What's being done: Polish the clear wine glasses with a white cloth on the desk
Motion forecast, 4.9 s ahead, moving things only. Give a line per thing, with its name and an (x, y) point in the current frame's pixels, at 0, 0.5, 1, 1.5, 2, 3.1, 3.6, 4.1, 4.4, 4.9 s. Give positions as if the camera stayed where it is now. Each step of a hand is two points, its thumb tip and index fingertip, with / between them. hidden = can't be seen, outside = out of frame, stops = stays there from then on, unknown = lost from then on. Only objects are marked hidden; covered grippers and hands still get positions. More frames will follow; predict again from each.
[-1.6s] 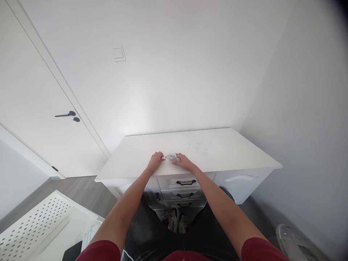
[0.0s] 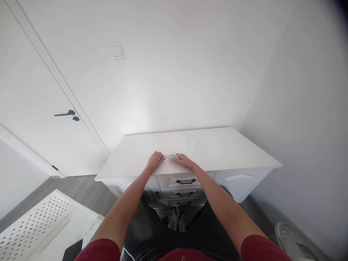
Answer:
right hand: (174, 159)/(175, 161) (176, 156)/(178, 158) (177, 154)/(177, 154) (175, 160)/(173, 158) (178, 152)/(177, 153) (177, 155)/(177, 153) (175, 161)/(173, 159) (177, 155)/(176, 154) (173, 162)/(172, 158) (175, 159)/(176, 158)

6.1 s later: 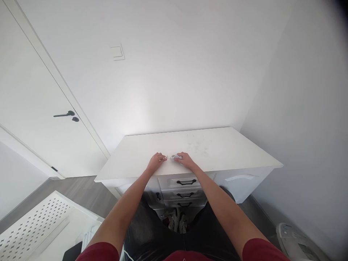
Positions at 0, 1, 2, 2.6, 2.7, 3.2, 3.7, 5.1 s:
right hand: (175, 158)/(176, 160) (175, 159)/(169, 155) (175, 158)/(171, 151) (174, 159)/(169, 153) (175, 158)/(170, 152) (173, 161)/(167, 156) (174, 159)/(170, 152) (175, 157)/(173, 150)

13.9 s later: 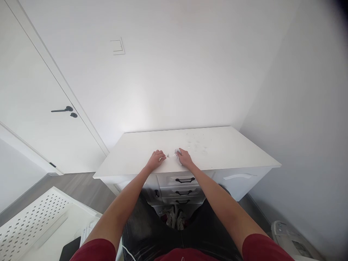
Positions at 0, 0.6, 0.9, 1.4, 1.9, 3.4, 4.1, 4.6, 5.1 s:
white cloth: (174, 153) (172, 154) (169, 156) (176, 153) (178, 156) (171, 158) stops
left hand: (165, 157)/(165, 159) (163, 155)/(163, 159) (162, 156)/(163, 159) (164, 157)/(164, 160) (163, 156)/(164, 158) (166, 157)/(163, 150) stops

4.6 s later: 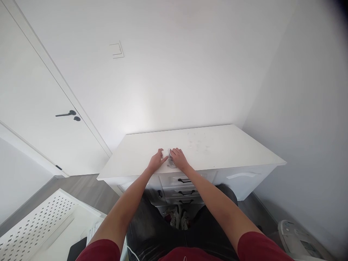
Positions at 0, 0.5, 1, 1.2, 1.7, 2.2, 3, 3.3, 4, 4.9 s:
right hand: (172, 156)/(169, 152) (178, 153)/(175, 153) (174, 155)/(170, 153) (177, 154)/(174, 154) (173, 155)/(170, 153) (173, 155)/(172, 154) (172, 155)/(171, 153) (173, 155)/(172, 153) (174, 154)/(172, 151) (171, 157)/(167, 150)

